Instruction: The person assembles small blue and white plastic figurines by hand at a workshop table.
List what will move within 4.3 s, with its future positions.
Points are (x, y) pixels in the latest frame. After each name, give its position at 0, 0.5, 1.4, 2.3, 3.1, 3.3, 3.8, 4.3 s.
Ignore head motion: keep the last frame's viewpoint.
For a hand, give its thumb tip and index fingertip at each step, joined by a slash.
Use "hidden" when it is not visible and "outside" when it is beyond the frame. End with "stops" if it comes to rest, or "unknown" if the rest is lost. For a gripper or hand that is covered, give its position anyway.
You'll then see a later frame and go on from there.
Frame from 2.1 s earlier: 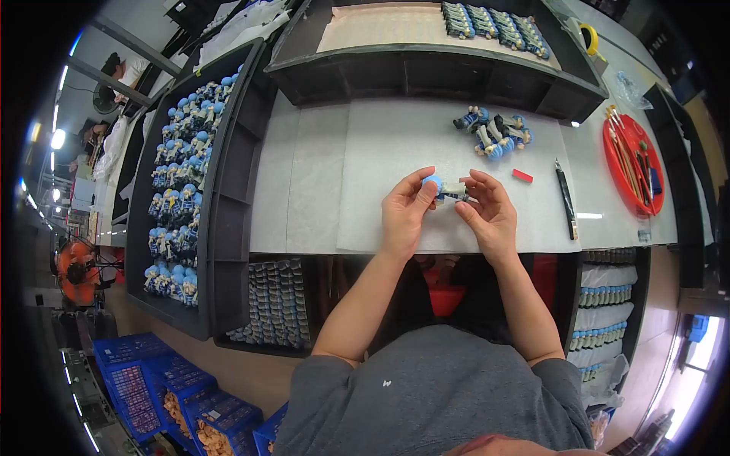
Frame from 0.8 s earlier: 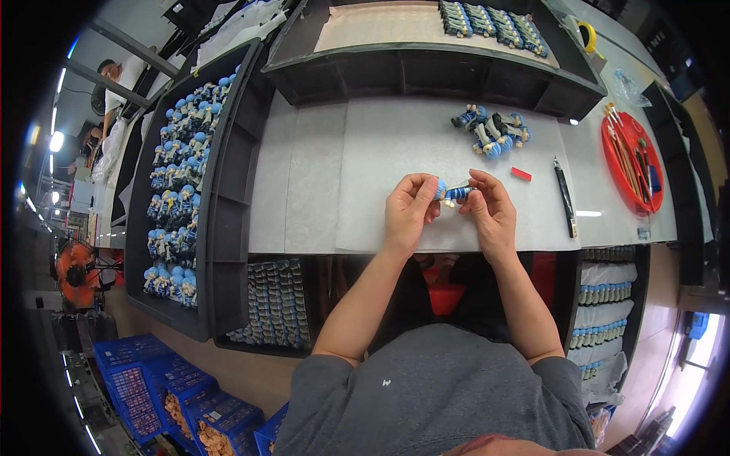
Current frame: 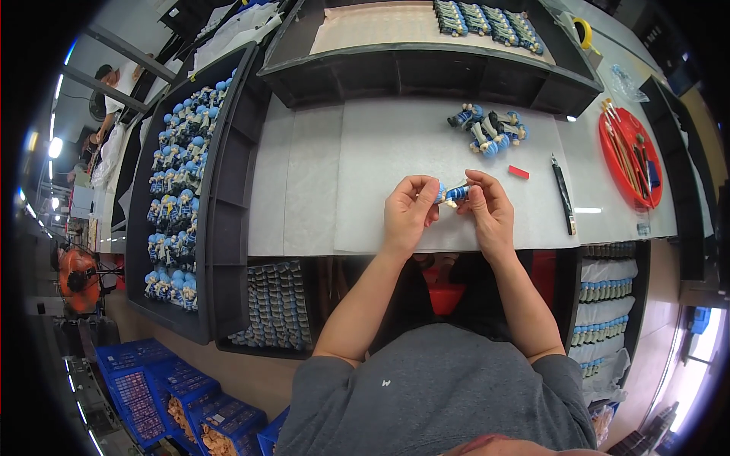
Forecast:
small red eraser block: (518, 172) (518, 172) (518, 172) (518, 172) (500, 178) (495, 180) (483, 184) (471, 190)
left hand: (432, 183)/(436, 184) (431, 182)/(437, 183) (434, 184)/(440, 183) (448, 207)/(444, 182) (455, 214)/(449, 193) (460, 218)/(454, 194) (461, 221)/(454, 197) (463, 223)/(454, 205)
right hand: (473, 187)/(467, 173) (472, 188)/(467, 172) (474, 187)/(465, 173) (472, 200)/(469, 171) (496, 183)/(504, 162) (519, 169)/(525, 154) (485, 189)/(484, 177) (469, 197)/(476, 183)

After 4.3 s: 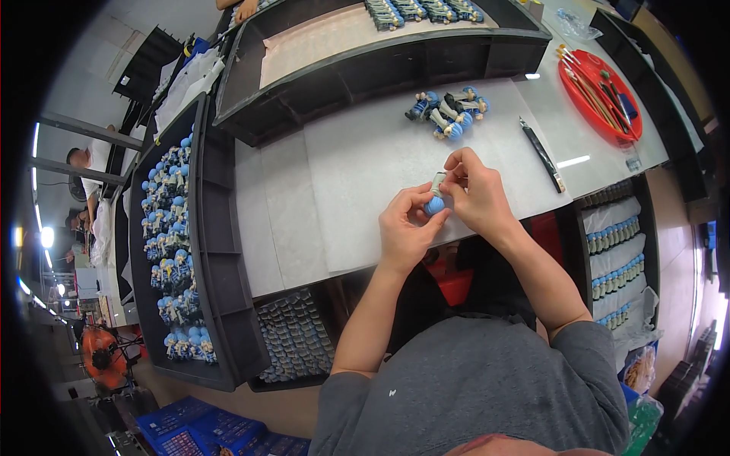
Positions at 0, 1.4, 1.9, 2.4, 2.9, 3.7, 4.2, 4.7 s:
small red eraser block: (445, 178) hidden hidden hidden hidden (487, 153) stops
left hand: (446, 212)/(433, 197) (451, 210)/(435, 203) (450, 211)/(434, 202) (449, 212)/(437, 203) (440, 200)/(427, 187) (414, 179)/(416, 182) (416, 180)/(415, 183) (416, 185)/(412, 180)
right hand: (446, 186)/(449, 170) (452, 182)/(452, 171) (452, 185)/(453, 172) (457, 174)/(457, 162) (471, 161)/(479, 147) (489, 163)/(486, 173) (547, 149)/(543, 152) (538, 143)/(541, 127)

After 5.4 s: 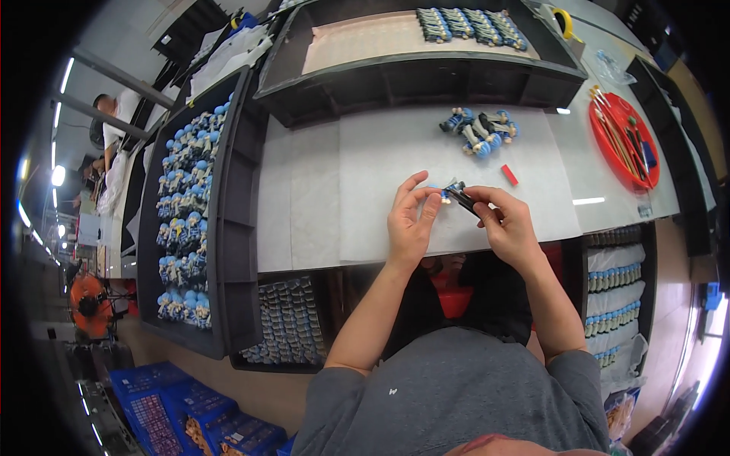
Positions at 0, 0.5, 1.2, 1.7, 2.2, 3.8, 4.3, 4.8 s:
black craft knife: (477, 209) (475, 210) (499, 211) (497, 212) (499, 208) stops
left hand: (438, 199)/(438, 191) (415, 193)/(419, 190) (441, 200)/(434, 186) stops
right hand: (478, 206)/(470, 192) (477, 208)/(470, 193) (483, 208)/(486, 195) (466, 205)/(477, 198) (462, 203)/(478, 198) stops

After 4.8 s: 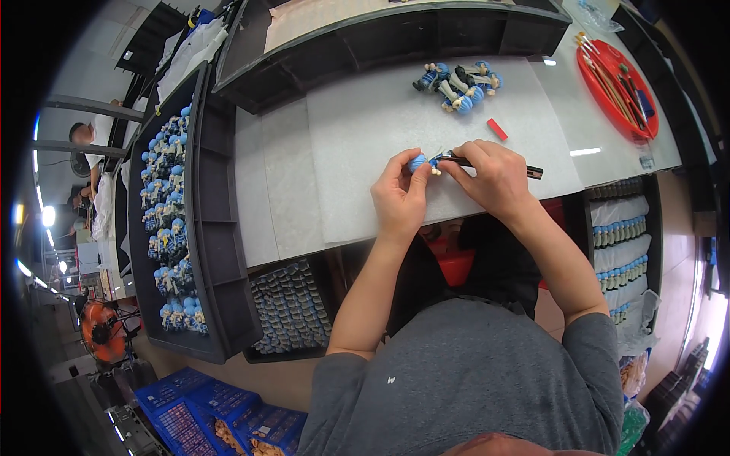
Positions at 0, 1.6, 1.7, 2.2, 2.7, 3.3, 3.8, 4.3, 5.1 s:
right hand: (447, 164)/(464, 160) (448, 166)/(463, 160) (447, 166)/(464, 161) (447, 165)/(463, 160) (438, 186)/(444, 166) (462, 161)/(471, 151) (450, 170)/(454, 159) stops

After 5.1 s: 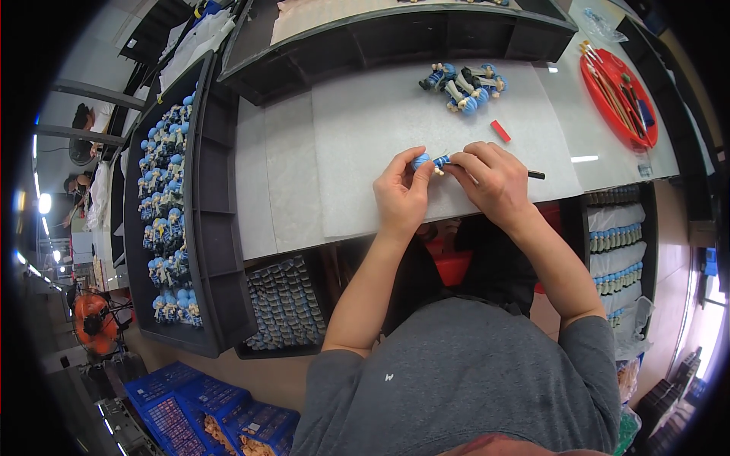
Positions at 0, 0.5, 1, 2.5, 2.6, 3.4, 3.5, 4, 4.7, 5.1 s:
blue-capped plastic figurine: (435, 163) (434, 164) (435, 163) (434, 163) (434, 163) (434, 164) (434, 163) (433, 161) (441, 175) (441, 187)
black craft knife: (494, 169) (495, 170) (494, 169) hidden (492, 171) (493, 171) (493, 170) (550, 139) (544, 132) (544, 132)
left hand: (429, 163)/(424, 150) (430, 164)/(425, 150) (430, 164)/(425, 150) (430, 164)/(425, 150) (430, 164)/(425, 150) (431, 165)/(426, 151) (431, 165)/(426, 151) (425, 160)/(422, 147) (428, 161)/(427, 150) (415, 156)/(415, 170)

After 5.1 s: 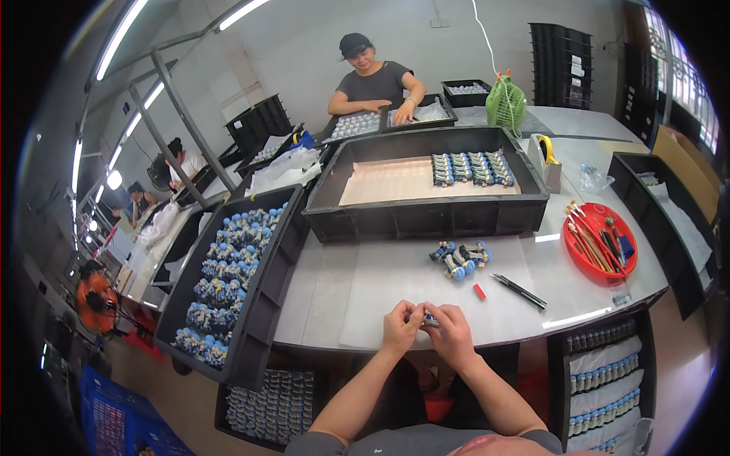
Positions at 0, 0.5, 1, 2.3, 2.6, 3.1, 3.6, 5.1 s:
blue-capped plastic figurine: (427, 319) (586, 335) (628, 453) (629, 438) (629, 438) (629, 438) (629, 438) hidden
left hand: (422, 304)/(420, 314) (388, 292)/(395, 299) (395, 284)/(399, 294) (392, 286)/(397, 295) (395, 285)/(398, 295) (394, 285)/(396, 295) (395, 287)/(398, 297) (420, 303)/(426, 313)
right hand: (431, 325)/(433, 304) (570, 347)/(580, 332) outside outside outside outside outside (495, 297)/(491, 277)

